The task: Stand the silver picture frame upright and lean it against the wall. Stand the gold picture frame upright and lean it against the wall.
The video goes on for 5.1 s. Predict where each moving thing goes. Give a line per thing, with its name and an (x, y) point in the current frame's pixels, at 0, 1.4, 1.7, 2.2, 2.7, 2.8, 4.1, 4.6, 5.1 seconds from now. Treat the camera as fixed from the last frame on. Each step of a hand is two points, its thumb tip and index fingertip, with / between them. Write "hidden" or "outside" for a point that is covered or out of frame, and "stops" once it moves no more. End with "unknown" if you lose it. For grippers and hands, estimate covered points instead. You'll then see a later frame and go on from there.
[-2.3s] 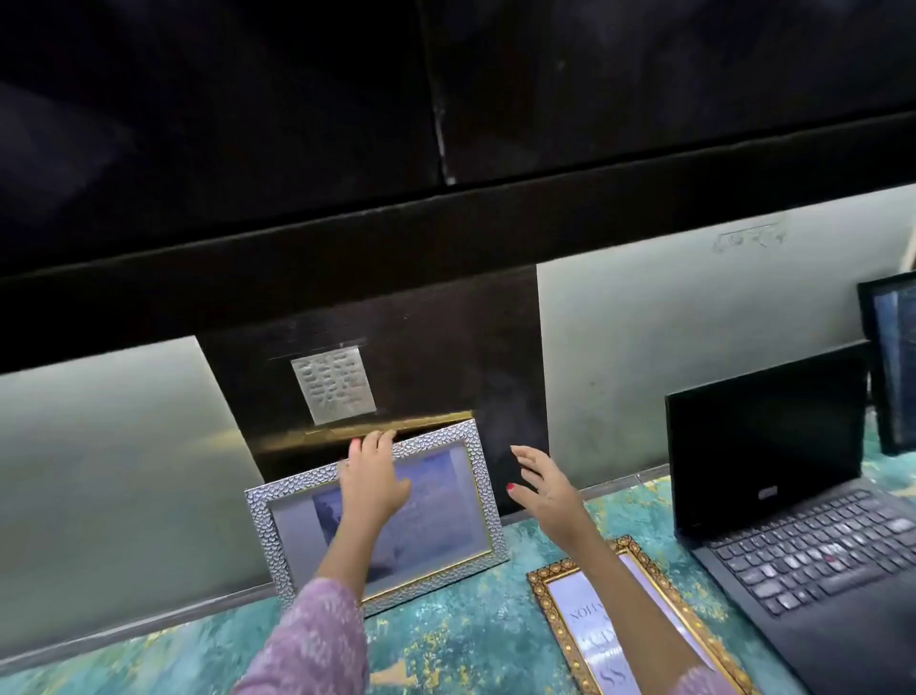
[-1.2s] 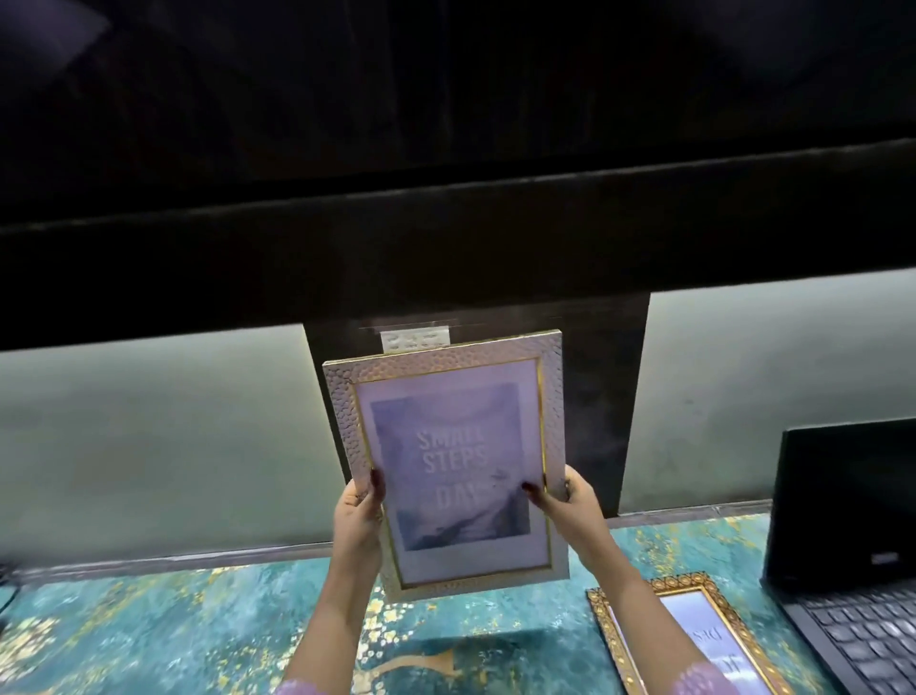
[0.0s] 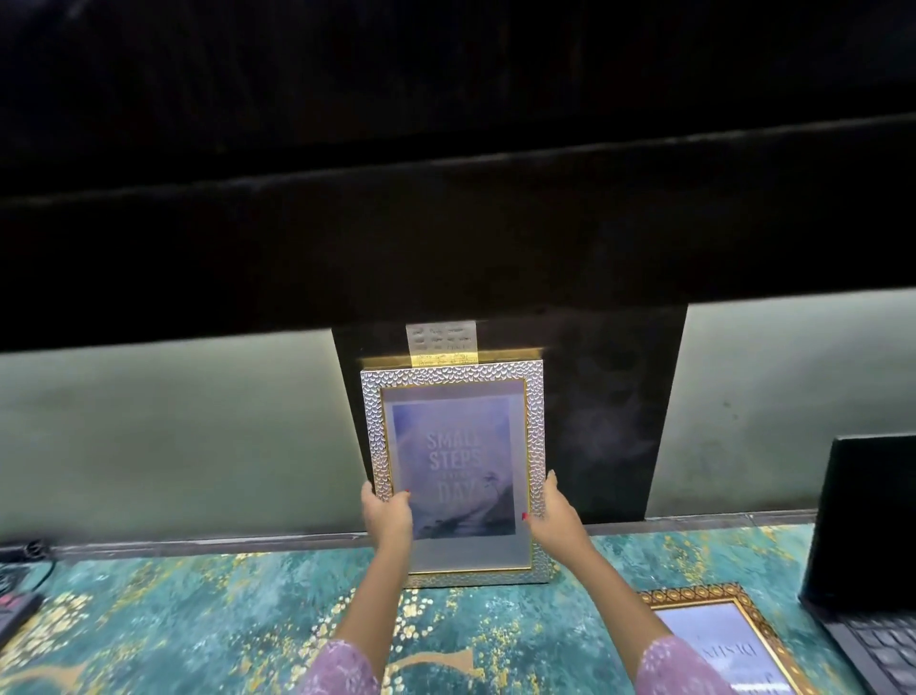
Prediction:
gold picture frame: (719, 653) (720, 678) (711, 568) (783, 531) (691, 512) (666, 514) (655, 499) stops
left hand: (406, 498)/(368, 485) (682, 667)/(657, 679) (681, 591)/(693, 589) (656, 566)/(578, 538) (657, 502)/(659, 495) (630, 498)/(630, 492) (663, 523)/(588, 482) (646, 604)/(642, 586) outside/(587, 685)
right hand: (524, 513)/(550, 468) outside/(819, 665) (820, 607)/(803, 587) (836, 565)/(830, 549) (751, 467)/(734, 430) (732, 467)/(778, 409) (705, 504)/(726, 455) (701, 674)/(694, 620) outside

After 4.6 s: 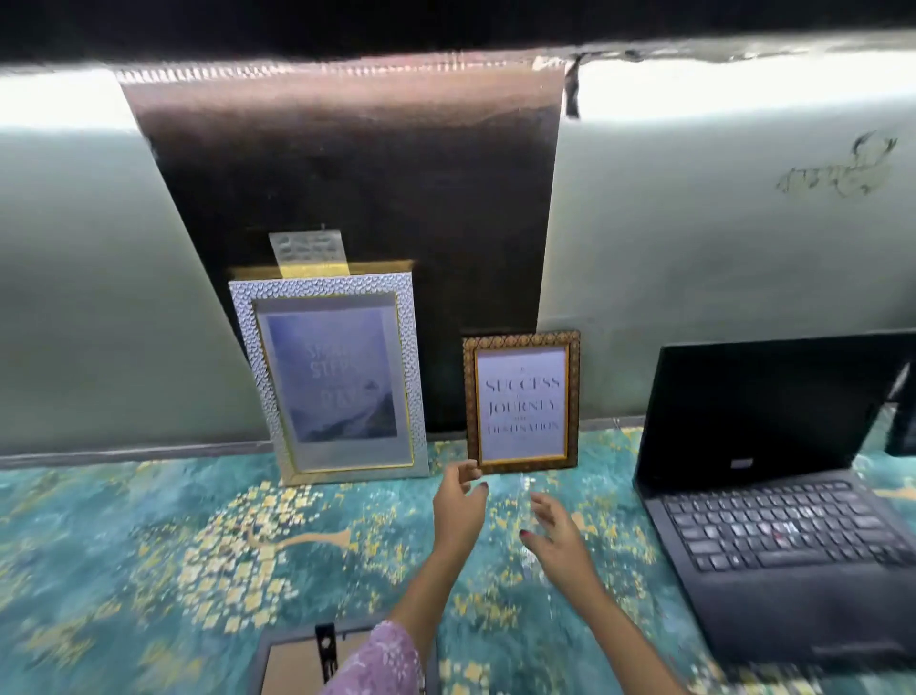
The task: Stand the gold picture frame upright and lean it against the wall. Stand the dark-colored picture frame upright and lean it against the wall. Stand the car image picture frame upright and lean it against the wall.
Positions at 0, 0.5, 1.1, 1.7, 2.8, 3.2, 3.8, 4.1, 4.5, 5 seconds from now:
dark 'Great Things' picture frame: (322, 665) (322, 665) outside (409, 573) (492, 541) (493, 550) stops
left hand: (483, 484)/(481, 469) (393, 555)/(405, 541) (272, 634)/(254, 656) (345, 509)/(335, 563) (419, 492)/(430, 521) (416, 512)/(434, 535) (460, 545)/(440, 505) (577, 600)/(567, 546) (785, 683)/(753, 599) outside
right hand: (520, 534)/(526, 496) outside/(403, 618) outside/(369, 649) (476, 557)/(474, 549) (551, 511)/(562, 454) (551, 519)/(549, 508) (598, 526)/(602, 493) (689, 589)/(700, 553) outside outside

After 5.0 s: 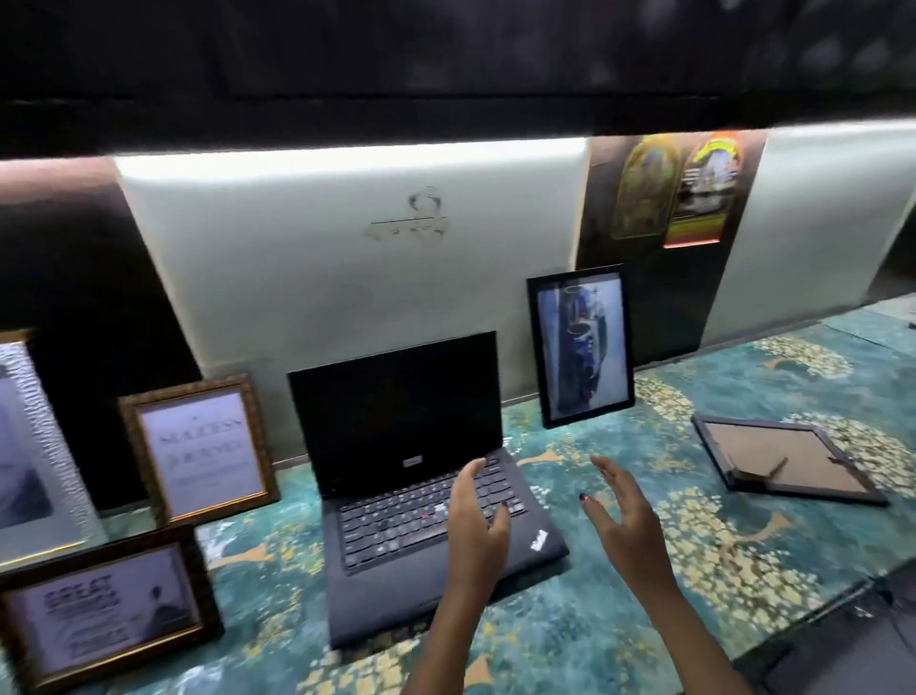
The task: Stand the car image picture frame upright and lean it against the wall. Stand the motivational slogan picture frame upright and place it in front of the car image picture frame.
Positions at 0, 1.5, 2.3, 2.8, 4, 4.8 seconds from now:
black frame with car picture: (582, 347) (597, 340) (599, 350) (578, 365) (590, 352) (590, 352)
'Stay Focused' slogan picture frame: (784, 459) (784, 459) (784, 459) (784, 459) (784, 459) (763, 470)
left hand: (500, 505)/(483, 462) (576, 298)/(552, 280) (547, 351)/(532, 366) (538, 364)/(499, 361) (652, 430)/(638, 417) (743, 456)/(721, 454)
right hand: (580, 496)/(584, 457) (649, 353)/(647, 342) (658, 360)/(658, 361) (637, 353)/(633, 348) (700, 423)/(692, 406) (805, 455)/(808, 436)

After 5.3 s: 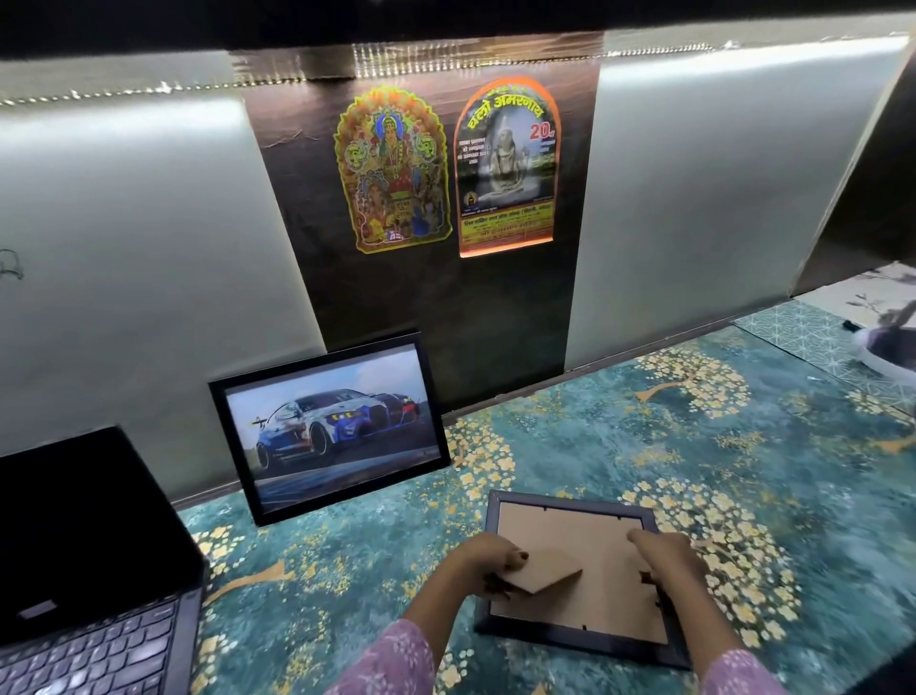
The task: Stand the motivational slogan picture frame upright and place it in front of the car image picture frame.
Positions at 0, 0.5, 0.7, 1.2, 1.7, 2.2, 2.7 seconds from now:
'Stay Focused' slogan picture frame: (580, 576) (541, 487) (521, 453) (427, 492) (353, 518) (355, 522) (344, 552)
left hand: (519, 565)/(524, 568) (455, 493)/(464, 494) (444, 492)/(452, 494) (328, 486)/(358, 495) (263, 489)/(329, 494) (300, 546)/(319, 549) (295, 600)/(312, 592)
right hand: (629, 546)/(669, 552) (605, 418)/(582, 449) (576, 389)/(546, 387) (438, 452)/(445, 447) (404, 460)/(403, 470) (407, 478)/(426, 474) (402, 526)/(405, 509)

